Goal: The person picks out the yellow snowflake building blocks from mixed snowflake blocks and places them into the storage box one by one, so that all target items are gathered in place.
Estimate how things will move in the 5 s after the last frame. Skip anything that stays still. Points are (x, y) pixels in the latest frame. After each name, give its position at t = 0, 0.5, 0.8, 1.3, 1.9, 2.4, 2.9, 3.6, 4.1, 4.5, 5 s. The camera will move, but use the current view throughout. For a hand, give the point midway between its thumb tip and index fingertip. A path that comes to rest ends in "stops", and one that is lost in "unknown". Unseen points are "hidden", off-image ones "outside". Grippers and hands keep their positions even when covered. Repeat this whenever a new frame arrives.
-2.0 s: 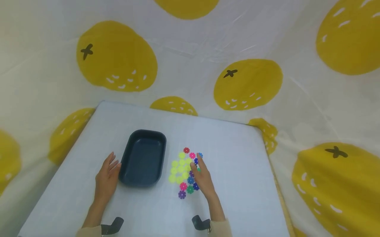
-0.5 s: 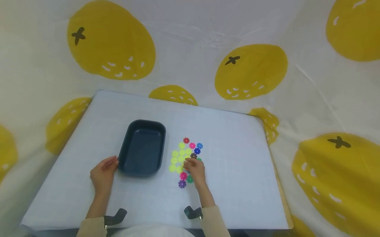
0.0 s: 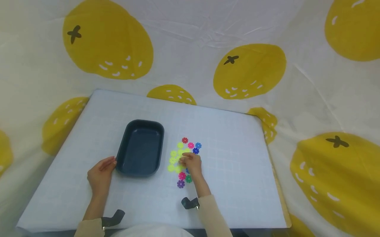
yellow snowflake block: (180, 145) (180, 145) (180, 145) (180, 145) (180, 146) (182, 146) (184, 141) (187, 126) (174, 120) (155, 120) (139, 123)
right hand: (181, 158) (184, 143) (184, 144) (181, 146) (179, 147) (182, 146) (184, 141) (187, 125) (173, 118) (154, 119) (137, 122)

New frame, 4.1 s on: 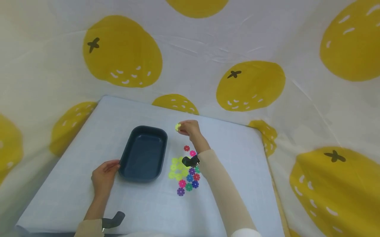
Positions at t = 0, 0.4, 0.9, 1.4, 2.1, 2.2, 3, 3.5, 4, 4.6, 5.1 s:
yellow snowflake block: (178, 127) (160, 126) (145, 129) (141, 138) stops
right hand: (178, 125) (160, 125) (143, 127) (139, 137) (144, 137) (145, 136) (145, 132) (175, 129) (199, 140) (197, 149) (192, 153)

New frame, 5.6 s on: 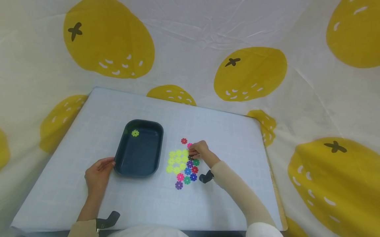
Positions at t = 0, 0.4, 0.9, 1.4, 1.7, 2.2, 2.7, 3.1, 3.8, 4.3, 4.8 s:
yellow snowflake block: (185, 153) (185, 153) (185, 153) (185, 153) (185, 153) (186, 154) (186, 152) (186, 148) (181, 136) (161, 130) (144, 134)
right hand: (189, 148) (187, 150) (186, 151) (186, 152) (185, 152) (187, 152) (187, 150) (187, 147) (180, 134) (162, 130) (144, 132)

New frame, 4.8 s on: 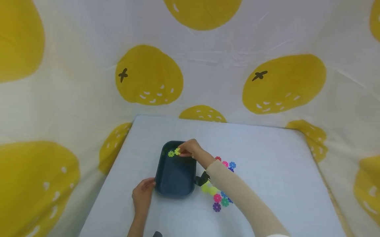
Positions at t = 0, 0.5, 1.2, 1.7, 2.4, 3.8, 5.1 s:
yellow snowflake block: (178, 151) (174, 153) (168, 157) stops
right hand: (177, 150) (173, 153) (168, 156) (169, 157) (170, 158) (172, 155) (190, 146)

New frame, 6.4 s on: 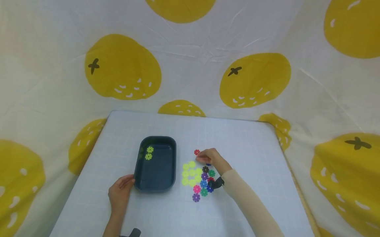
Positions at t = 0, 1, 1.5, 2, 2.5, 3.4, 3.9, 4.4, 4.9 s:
yellow snowflake block: (192, 165) (192, 165) (192, 165) (192, 165) (192, 166) (193, 164) (194, 161) (194, 155) (194, 148)
right hand: (198, 155) (197, 161) (193, 163) (193, 163) (193, 162) (193, 164) (194, 161) (194, 155) (194, 147)

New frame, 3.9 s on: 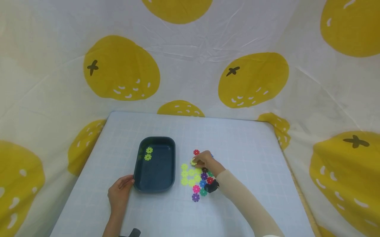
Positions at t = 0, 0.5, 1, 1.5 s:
yellow snowflake block: (194, 161) (193, 155) (193, 148) (191, 144)
right hand: (193, 161) (193, 155) (193, 147) (190, 143)

